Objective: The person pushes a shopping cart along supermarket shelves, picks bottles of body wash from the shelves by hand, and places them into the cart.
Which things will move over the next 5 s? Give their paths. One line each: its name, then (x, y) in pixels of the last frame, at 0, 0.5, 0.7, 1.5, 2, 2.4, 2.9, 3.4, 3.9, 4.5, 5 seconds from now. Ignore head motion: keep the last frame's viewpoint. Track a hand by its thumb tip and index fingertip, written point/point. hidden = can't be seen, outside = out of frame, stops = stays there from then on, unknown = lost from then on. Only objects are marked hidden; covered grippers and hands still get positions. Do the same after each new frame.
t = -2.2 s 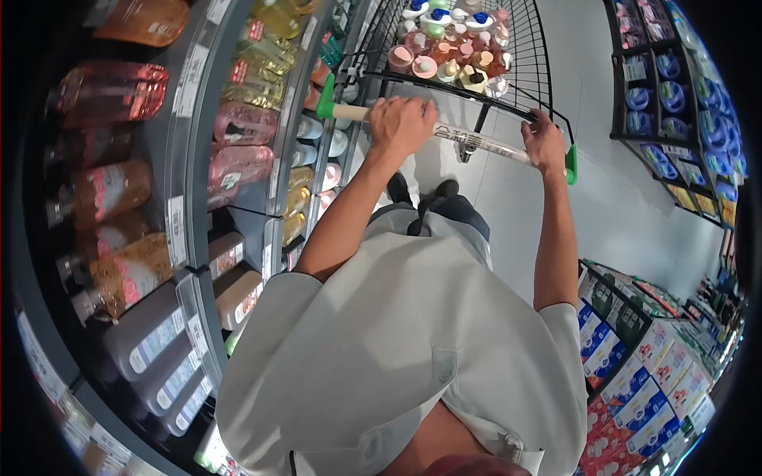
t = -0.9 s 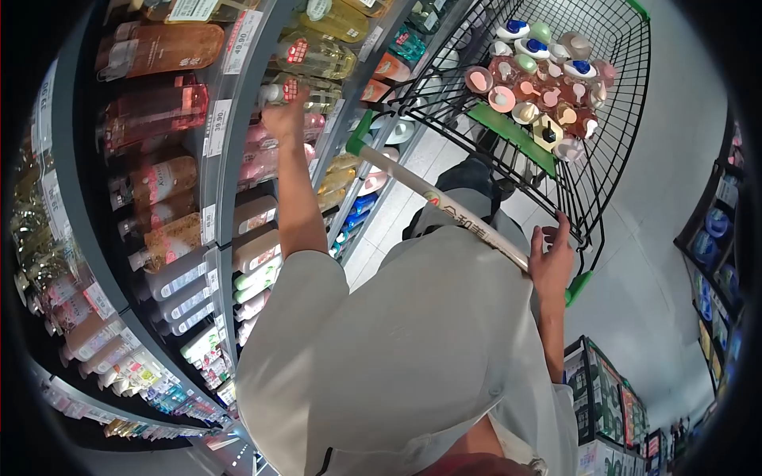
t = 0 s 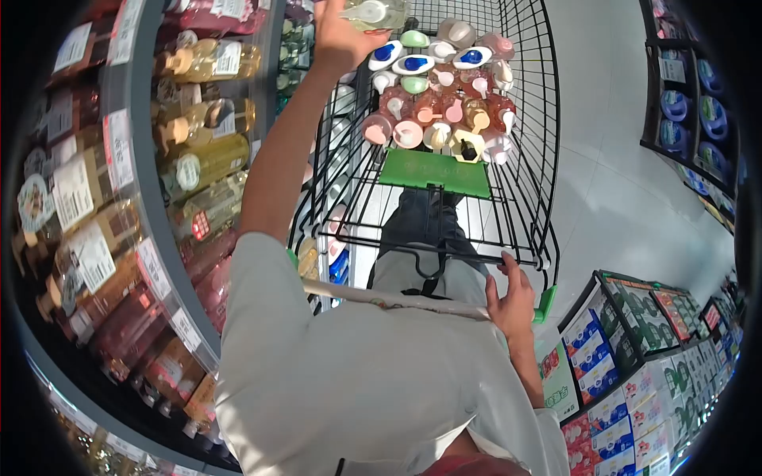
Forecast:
black wire shopping cart with green trim: (438, 143) (447, 136) (445, 138) (438, 143) (425, 109) (429, 120) (423, 109) (433, 112) (438, 101) (437, 100) (425, 86)
clear pale yellow bottle with white pump: (374, 12) (394, 21) (390, 25) (387, 13) stops
amber bottle with beige pump: (211, 59) (211, 59) (211, 59) (211, 59) (211, 59) (213, 96) (213, 97) (225, 98) (421, 1) outside outside
left hand: (393, 28)/outside (402, 36)/(390, 9) (395, 37)/(380, 15) (382, 275)/(382, 264) (219, 94)/(196, 102) (227, 94)/(190, 108) (236, 102)/(195, 105) (242, 94)/(210, 73) outside (402, 4)/outside (361, 205)/(358, 190)
right hand: (492, 278)/(505, 253) (495, 276)/(510, 249) (495, 276)/(511, 251) (498, 274)/(506, 260) (495, 236)/(501, 207) (495, 249)/(500, 221) (498, 239)/(500, 210) (500, 238)/(504, 209) (506, 238)/(505, 208) (505, 239)/(505, 209) (504, 224)/(510, 195)

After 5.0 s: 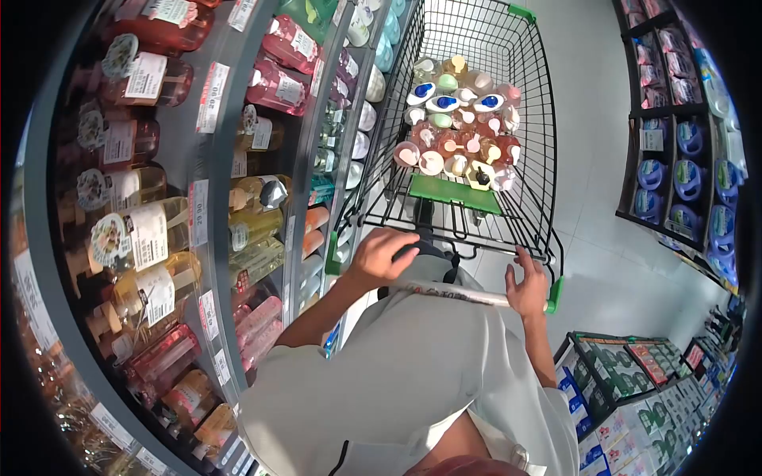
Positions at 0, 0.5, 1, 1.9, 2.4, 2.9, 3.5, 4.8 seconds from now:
black wire shopping cart with green trim: (458, 155) (466, 126) (471, 97) (480, 75) (468, 77) (467, 71) (467, 71) (471, 66)
pink bottle with white pump: (280, 89) (280, 89) (280, 89) (280, 89) (270, 111) (322, 99) (521, 25) (501, 26)
left hand: (414, 249)/(414, 237) (428, 210)/(423, 188) (438, 159)/(426, 137) (379, 90)/(365, 78) (278, 104)/(253, 105) (326, 108)/(295, 77) (457, 55)/(440, 23) (414, 116)/(415, 104)
right hand: (512, 269)/(519, 247) (519, 226)/(528, 205) (530, 178)/(536, 158) (537, 144)/(538, 125) (538, 147)/(536, 126) (485, 101)/(481, 70) (524, 14)/(543, 7) (503, 33)/(509, 24)

